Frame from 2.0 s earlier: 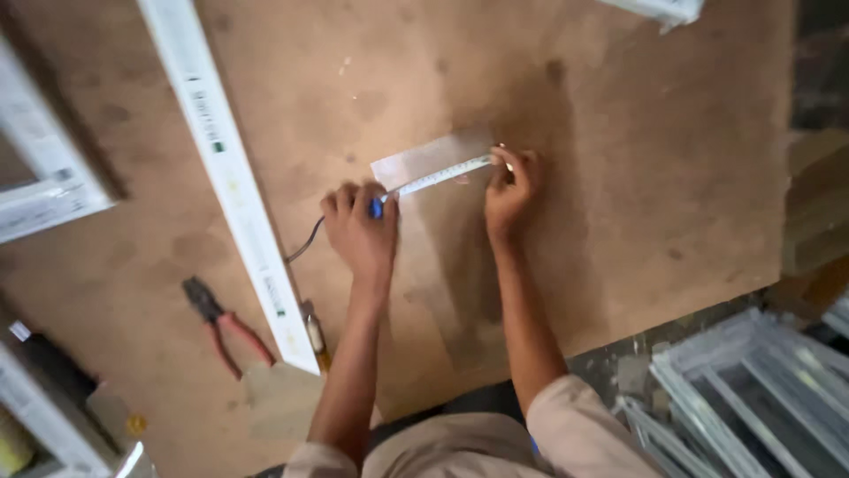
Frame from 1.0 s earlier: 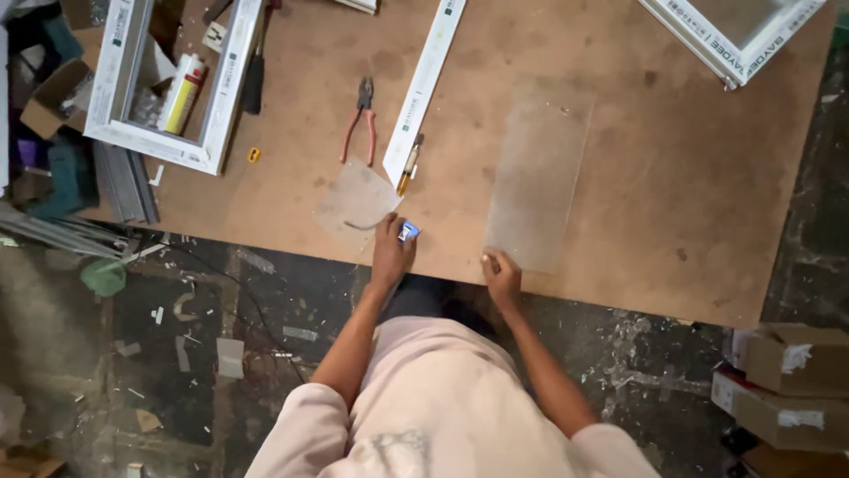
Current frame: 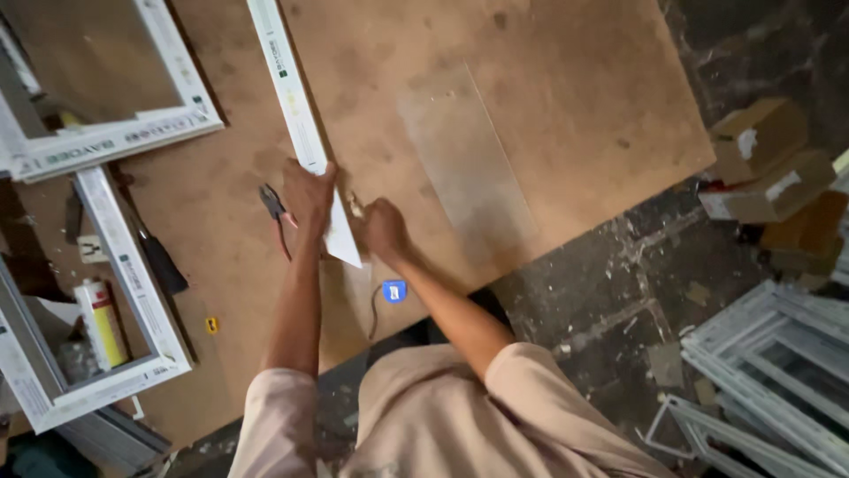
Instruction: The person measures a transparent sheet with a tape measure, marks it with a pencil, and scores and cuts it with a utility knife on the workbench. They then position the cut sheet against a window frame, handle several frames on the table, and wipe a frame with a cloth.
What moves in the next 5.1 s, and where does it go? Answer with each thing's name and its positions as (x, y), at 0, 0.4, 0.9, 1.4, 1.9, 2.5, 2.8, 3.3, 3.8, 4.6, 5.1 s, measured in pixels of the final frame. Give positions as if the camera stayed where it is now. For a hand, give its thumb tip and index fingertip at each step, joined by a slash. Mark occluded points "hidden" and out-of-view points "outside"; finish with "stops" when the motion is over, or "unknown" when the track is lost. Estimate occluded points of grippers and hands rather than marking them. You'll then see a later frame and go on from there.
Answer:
long white PVC profile strip: (297, 113) (417, 149) (429, 185) (432, 189) (435, 194) stops
yellow-handled cutter: (356, 206) (514, 260) (518, 263) (503, 269) stops
left hand: (333, 161)/(303, 166) (457, 207)/(424, 206) (471, 215)/(429, 206) (441, 181)/(411, 145) stops
right hand: (356, 219)/(363, 218) (518, 265)/(514, 250) (502, 281)/(512, 262) (483, 292)/(497, 273) (484, 296)/(494, 284) stops

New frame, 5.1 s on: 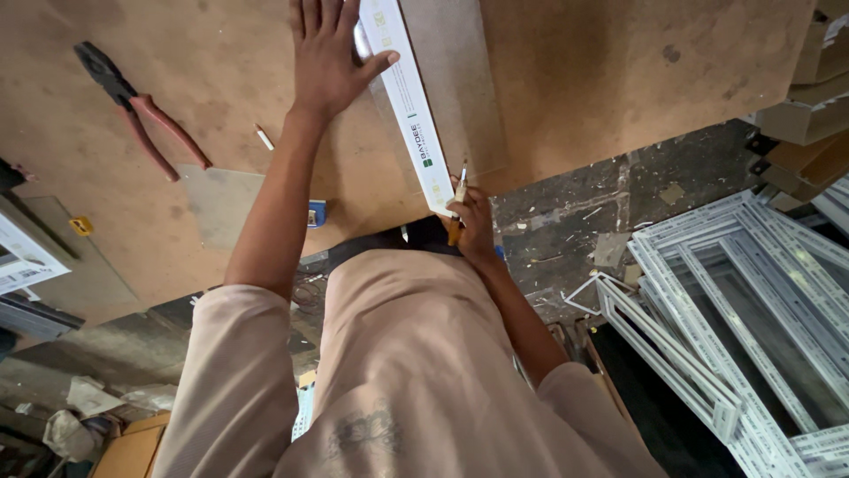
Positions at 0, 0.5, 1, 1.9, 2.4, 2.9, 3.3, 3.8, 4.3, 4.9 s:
long white PVC profile strip: (395, 60) (395, 56) (407, 78) (401, 75) outside outside outside outside outside (396, 75)
yellow-handled cutter: (459, 194) (460, 193) (459, 196) (459, 194) (422, 84) outside outside outside (433, 126) (462, 220)
left hand: (397, 53)/outside (407, 61)/outside (420, 128)/(388, 21) (419, 125)/(388, 23) (413, 99)/(391, 16) (418, 129)/(400, 43) (409, 106)/(399, 31) (408, 93)/(400, 26) (421, 117)/(396, 25) (426, 110)/(391, 1)
right hand: (440, 214)/(450, 205) (437, 212)/(449, 206) (438, 214)/(449, 204) (459, 205)/(463, 180) (423, 102)/(426, 68) outside outside outside (436, 130)/(436, 107) (459, 211)/(461, 192)

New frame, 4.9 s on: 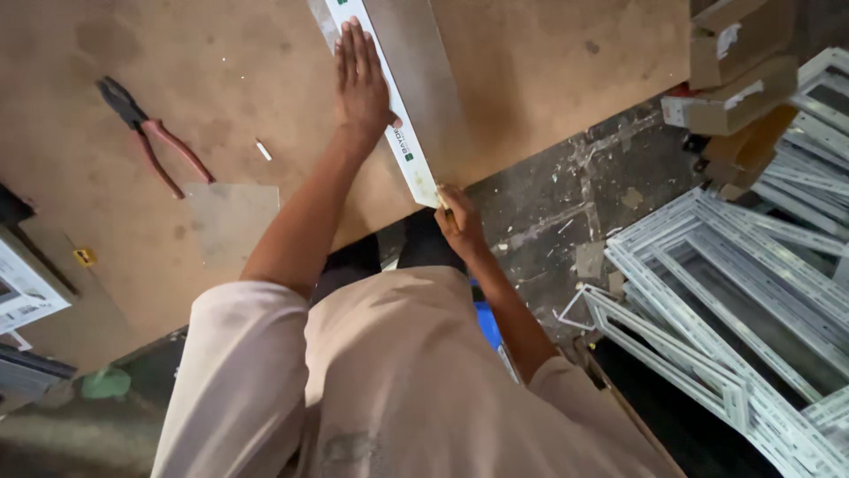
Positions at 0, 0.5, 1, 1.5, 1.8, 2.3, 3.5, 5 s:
long white PVC profile strip: (375, 64) (264, 53) stops
large transparent sheet: (418, 73) (395, 74) (416, 134) (409, 131) (403, 116) (415, 88) (429, 32) (132, 131)
yellow-handled cutter: (444, 204) (482, 214) (475, 204) (528, 215) (491, 92) (426, 56) stops
left hand: (400, 123)/(361, 34) (384, 120)/(351, 67) (442, 208)/(409, 166) (418, 208)/(407, 212) (395, 190)/(416, 197) (377, 183)/(392, 190) (346, 228)/(374, 218) (81, 158)/(125, 133)
right hand: (440, 208)/(440, 190) (495, 193)/(468, 199) (483, 176)/(453, 194) (530, 194)/(509, 200) (495, 121)/(503, 101) (457, 126)/(458, 161) (454, 86)/(449, 117) (215, 194)/(227, 207)

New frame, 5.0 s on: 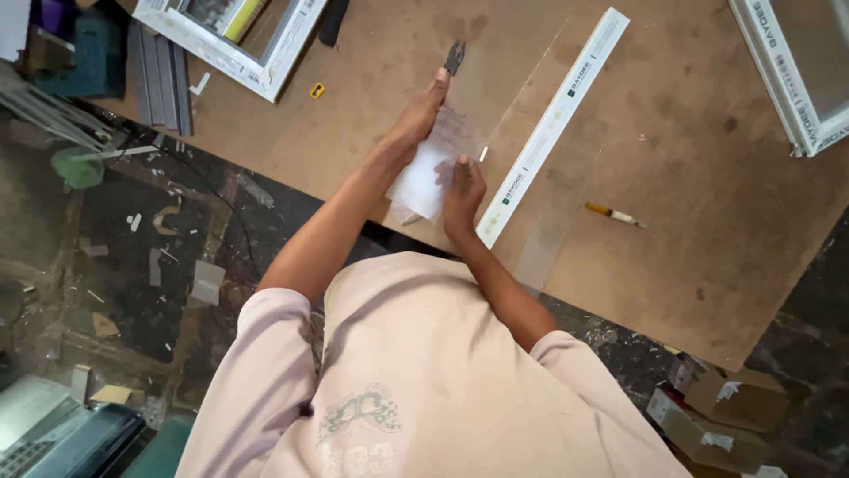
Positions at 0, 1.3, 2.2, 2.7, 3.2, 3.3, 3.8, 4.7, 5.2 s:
large transparent sheet: (488, 93) outside outside outside hidden hidden hidden hidden hidden
left hand: (442, 74)/(458, 87) outside outside outside outside outside outside outside outside
right hand: (465, 158)/(446, 171) (503, 35)/(529, 28) (502, 34)/(527, 28) (501, 33)/(527, 28) (496, 34)/(526, 29) (495, 35)/(526, 29) (494, 33)/(525, 28) (491, 33)/(525, 27) (488, 23)/(522, 18)

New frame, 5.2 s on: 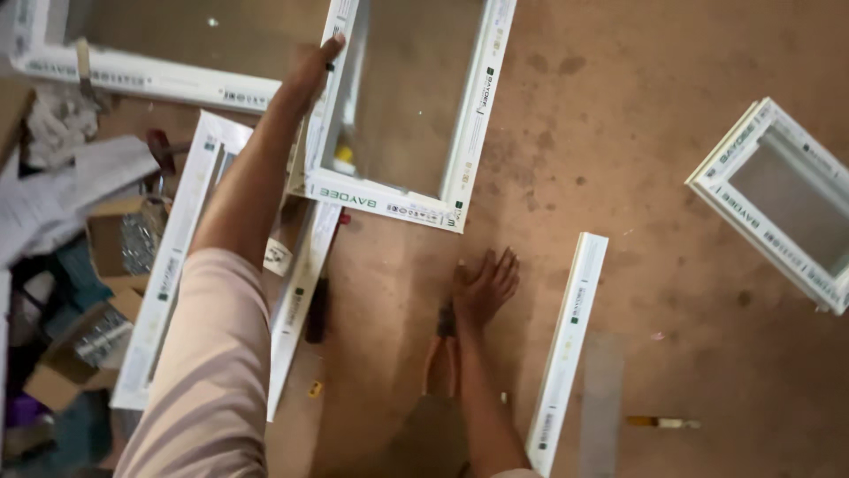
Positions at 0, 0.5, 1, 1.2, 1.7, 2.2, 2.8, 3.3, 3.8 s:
small square transparent piece: hidden hidden hidden hidden (438, 416) (440, 422) (436, 417) (431, 397) (430, 383)
white window frame with pane: (409, 90) (415, 94) (416, 83) (393, 112) stops
left hand: (354, 17)/(348, 45) (350, 16)/(344, 34) (345, 51)/(312, 41) (392, 273)/(375, 246) (413, 460)/(419, 423) (426, 460)/(431, 419) (422, 453)/(427, 412) (432, 430)/(426, 386) (438, 414)/(429, 368)
right hand: (461, 259)/(493, 247) (454, 259)/(487, 244) (453, 255)/(486, 239) (451, 254)/(484, 236) (510, 324)/(530, 301) (514, 476)/(548, 457) (544, 474)/(577, 450) (540, 471)/(580, 443) (534, 461)/(583, 433)

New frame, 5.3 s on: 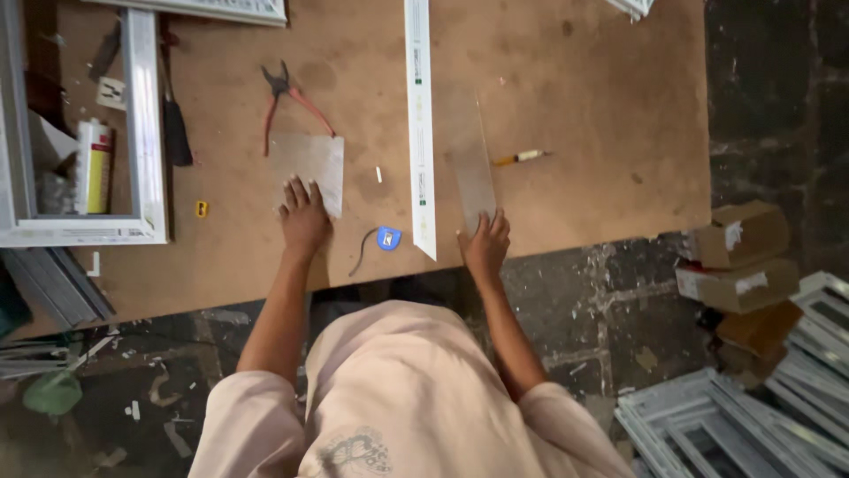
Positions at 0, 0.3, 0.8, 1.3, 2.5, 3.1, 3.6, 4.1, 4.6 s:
narrow transparent strip: (470, 162) (465, 165) (464, 172) (464, 172) (448, 192) (446, 225) (448, 229) (458, 244) (448, 220)
yellow-handled cutter: (521, 157) (521, 157) (521, 157) (514, 158) (479, 244) (471, 252) (506, 231) (504, 222) (470, 234)
left hand: (327, 208)/(311, 171) (335, 203)/(309, 162) (338, 223)/(314, 192) (454, 270)/(454, 281) (450, 259)/(455, 258) (447, 265)/(453, 259) (451, 271)/(455, 265) (455, 289)/(459, 282) (454, 260)/(457, 262)
right hand: (457, 231)/(482, 207) (464, 227)/(491, 202) (460, 227)/(501, 196) (516, 168)/(518, 143) (478, 249)/(469, 243) (467, 251)/(455, 251) (499, 227)/(494, 228) (500, 216)/(494, 219) (469, 231)/(455, 234)

